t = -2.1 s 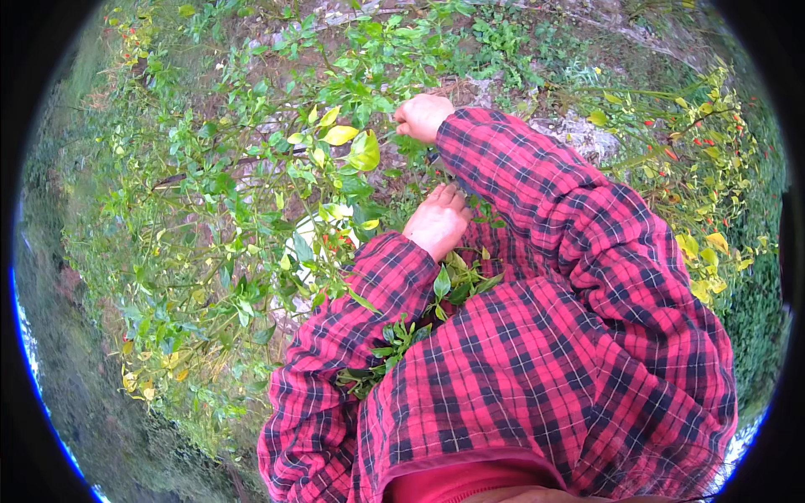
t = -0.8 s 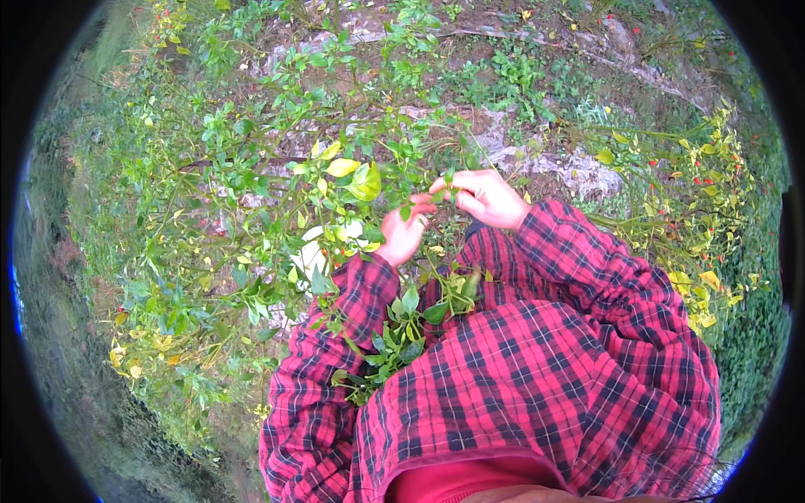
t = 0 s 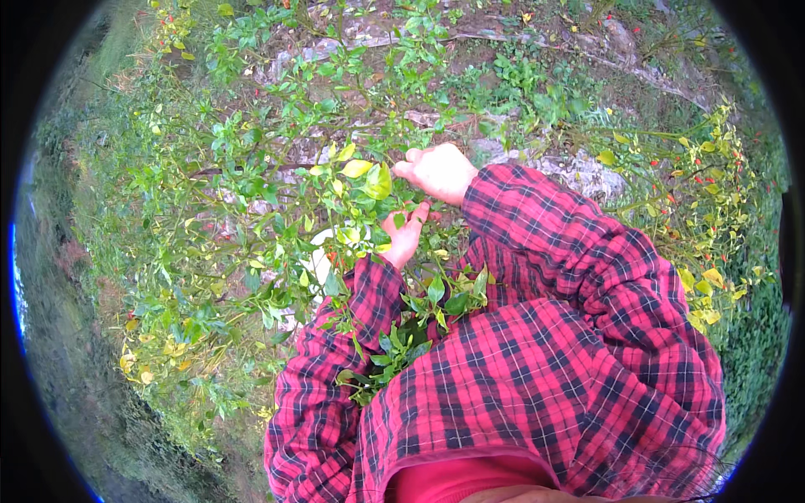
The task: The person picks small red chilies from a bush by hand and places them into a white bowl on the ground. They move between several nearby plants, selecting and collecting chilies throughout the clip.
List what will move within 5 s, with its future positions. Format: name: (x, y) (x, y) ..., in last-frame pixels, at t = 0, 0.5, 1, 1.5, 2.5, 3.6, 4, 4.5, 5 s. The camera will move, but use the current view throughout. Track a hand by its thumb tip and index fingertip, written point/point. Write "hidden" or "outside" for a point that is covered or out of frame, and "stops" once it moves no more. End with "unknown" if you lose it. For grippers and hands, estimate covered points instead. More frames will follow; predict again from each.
handful of red and green chilies: (457, 154) (461, 126) (444, 67) (484, 168) hidden hidden (549, 54) hidden hidden
left hand: (426, 204)/(424, 210) (426, 206)/(430, 208) (441, 202)/(440, 198) (453, 173)/(447, 144) (438, 164)/(436, 153) (450, 182)/(450, 173) (454, 211)/(454, 206) (460, 223)/(463, 212) (444, 156)/(445, 140)
right hand: (416, 177)/(406, 172) (454, 105)/(448, 113) (438, 60)/(426, 59) (481, 151)/(474, 145) (457, 169)/(456, 187) (469, 182)/(468, 196) (540, 25)/(529, 27) (482, 10)/(486, 13) (456, 174)/(456, 173)

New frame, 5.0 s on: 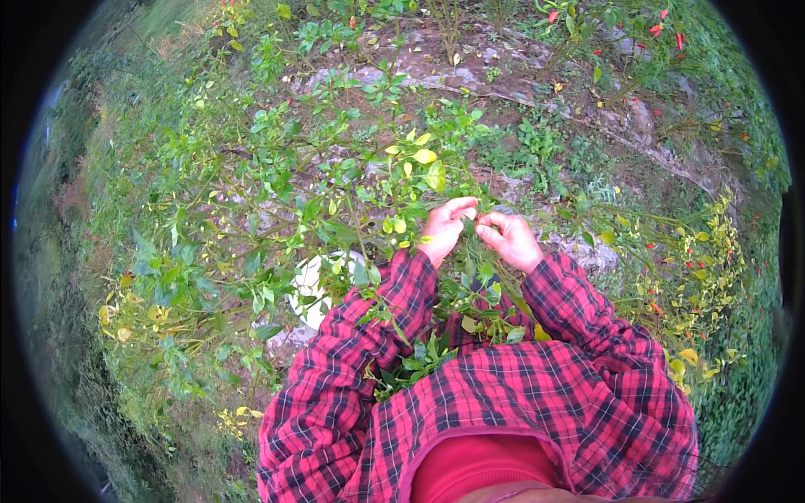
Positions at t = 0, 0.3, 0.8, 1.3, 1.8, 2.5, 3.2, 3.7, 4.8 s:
handful of red and green chilies: hidden hidden (523, 223) (497, 217) (505, 217) (516, 216) (329, 370) hidden hidden
left hand: (470, 212)/(473, 198) (478, 221)/(484, 207) (459, 246)/(482, 232) (460, 255)/(481, 241) (448, 269)/(472, 256) (483, 243)/(490, 240) (441, 263)/(441, 257) (440, 272)/(439, 263) (424, 281)/(429, 283)
right hand: (478, 230)/(477, 229) (485, 237)/(487, 237) (518, 195)/(510, 210) (484, 193)/(482, 207) (468, 189)/(467, 181) (506, 196)/(498, 205) (330, 384)/(333, 377) (345, 390)/(334, 378) (459, 159)/(464, 162)

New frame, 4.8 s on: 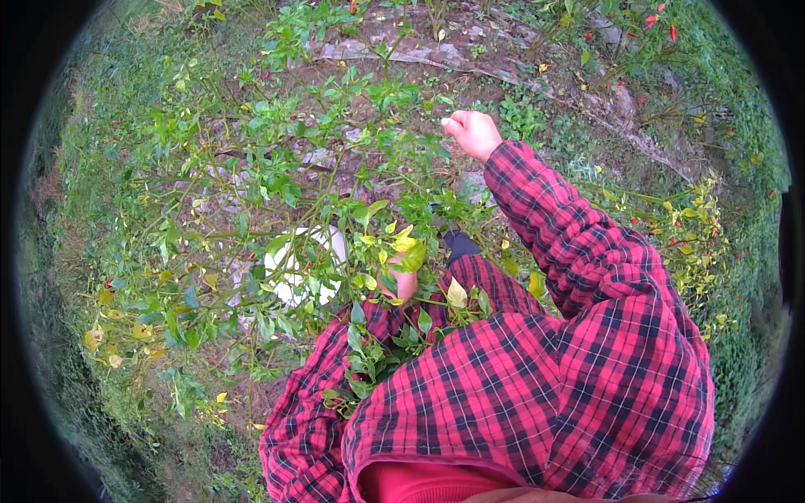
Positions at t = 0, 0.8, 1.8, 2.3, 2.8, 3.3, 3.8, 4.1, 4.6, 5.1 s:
handful of green chilies: hidden hidden hidden hidden (375, 203) (383, 202) (391, 201) (393, 199) (387, 187) (462, 156)
left hand: (404, 256)/(409, 258) (385, 270)/(390, 263) (415, 275)/(418, 267) (416, 265)/(421, 265) (415, 266)/(422, 268) (413, 261)/(419, 262) (416, 260)/(422, 258) (417, 262)/(424, 260) (429, 254)/(435, 252) (429, 251)/(435, 246)
right hand: (443, 124)/(448, 127) (383, 124)/(394, 119) (384, 162)/(392, 158) (410, 173)/(407, 184) (354, 188)/(351, 202) (384, 182)/(376, 184) (372, 187)/(367, 192) (377, 180)/(373, 189) (366, 169)/(370, 183) (441, 154)/(446, 154)

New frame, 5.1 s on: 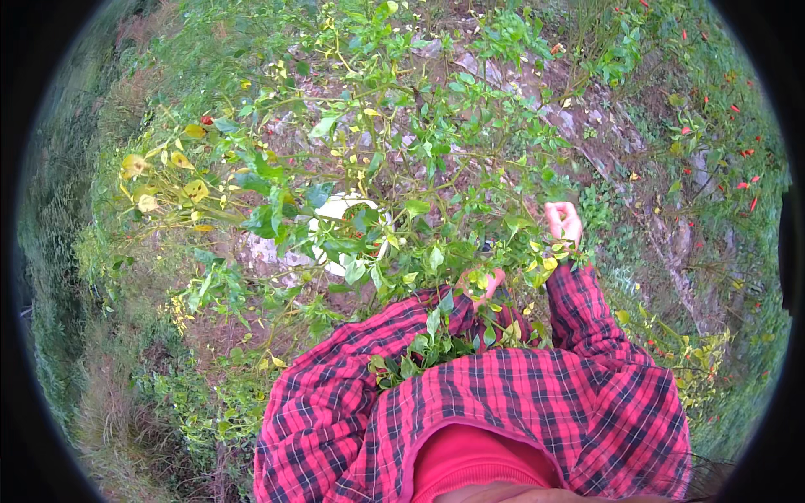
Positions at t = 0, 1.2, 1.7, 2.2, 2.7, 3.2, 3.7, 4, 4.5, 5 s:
handful of green chilies: (561, 215) hidden hidden (586, 147) (614, 215) (625, 237) (629, 264) (654, 257) (679, 256) (690, 311)
left hand: (499, 275)/(504, 274) (499, 270)/(505, 266) (504, 269)/(511, 263) (493, 278)/(500, 274) (487, 277)/(495, 273) (485, 271)/(494, 269) (493, 252)/(506, 244) (538, 214)/(551, 194) (485, 309)/(510, 283) (395, 269)/(401, 265)
right hand: (547, 205)/(549, 207) (428, 135)/(435, 123) (430, 142)/(446, 140) (591, 126)/(573, 140) (621, 191)/(606, 189) (627, 216)/(620, 202) (636, 237)/(631, 229) (664, 236)/(660, 227) (690, 234)/(687, 224) (705, 285)/(704, 273)

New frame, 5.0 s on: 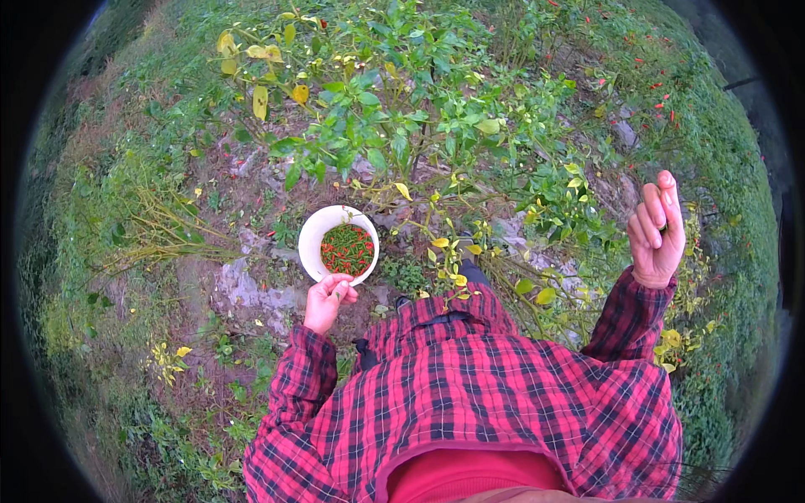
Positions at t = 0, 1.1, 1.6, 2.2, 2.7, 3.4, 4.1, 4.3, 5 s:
handful of green chilies: (662, 226) (539, 278) (550, 205) (525, 304) (426, 323) hidden hidden hidden hidden
left hand: (346, 283)/(352, 279) (366, 330)/(369, 328) (347, 321)/(349, 320) (371, 326)/(374, 323) (414, 320)/(410, 314) (406, 338)/(405, 337) (239, 416)/(235, 425) (247, 417)/(243, 425) (244, 417)/(241, 413)
right hand: (667, 195)/(662, 184) (528, 256)/(518, 263) (566, 171)/(543, 172) (528, 286)/(509, 305) (419, 312)/(416, 318) (380, 237)/(381, 245) (444, 295)/(443, 300) (442, 297)/(442, 302) (445, 292)/(444, 295)

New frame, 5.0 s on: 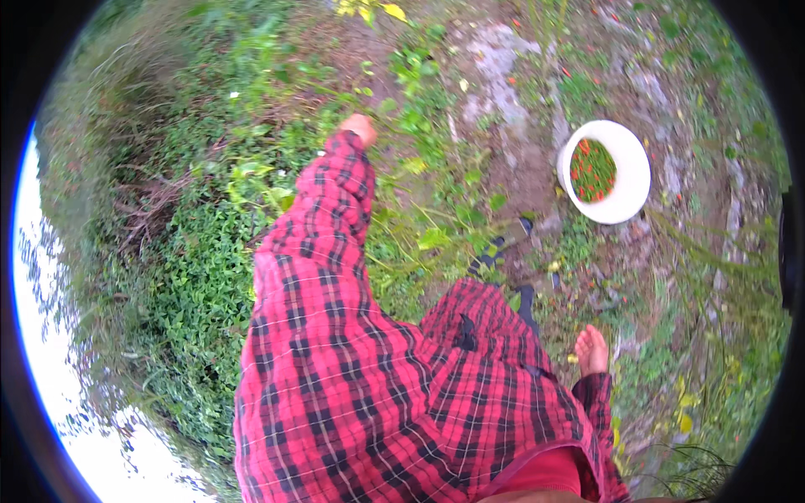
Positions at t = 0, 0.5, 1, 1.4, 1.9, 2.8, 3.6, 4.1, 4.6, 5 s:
white plastic bucket of chilies: (604, 172) (604, 172) (604, 172) (604, 172) (604, 172) (604, 172) (602, 187) (554, 226) (554, 218) (567, 239)
left hand: (369, 131)/(369, 124) (366, 115)/(359, 116) (419, 252)/(439, 244) (567, 329)/(566, 323) (560, 336)/(552, 333) (565, 207)/(541, 193) (554, 200)/(553, 200) (482, 249)/(485, 240) (480, 240)/(483, 231) (482, 233)/(486, 226)
right hand: (595, 330)/(590, 326) (593, 332)/(586, 331) (599, 315)/(596, 303) (573, 337)/(568, 318) (565, 339)/(566, 337) (527, 391)/(539, 385) (542, 383)/(553, 378) (666, 188)/(671, 191) (693, 230)/(678, 235) (587, 294)/(618, 283)

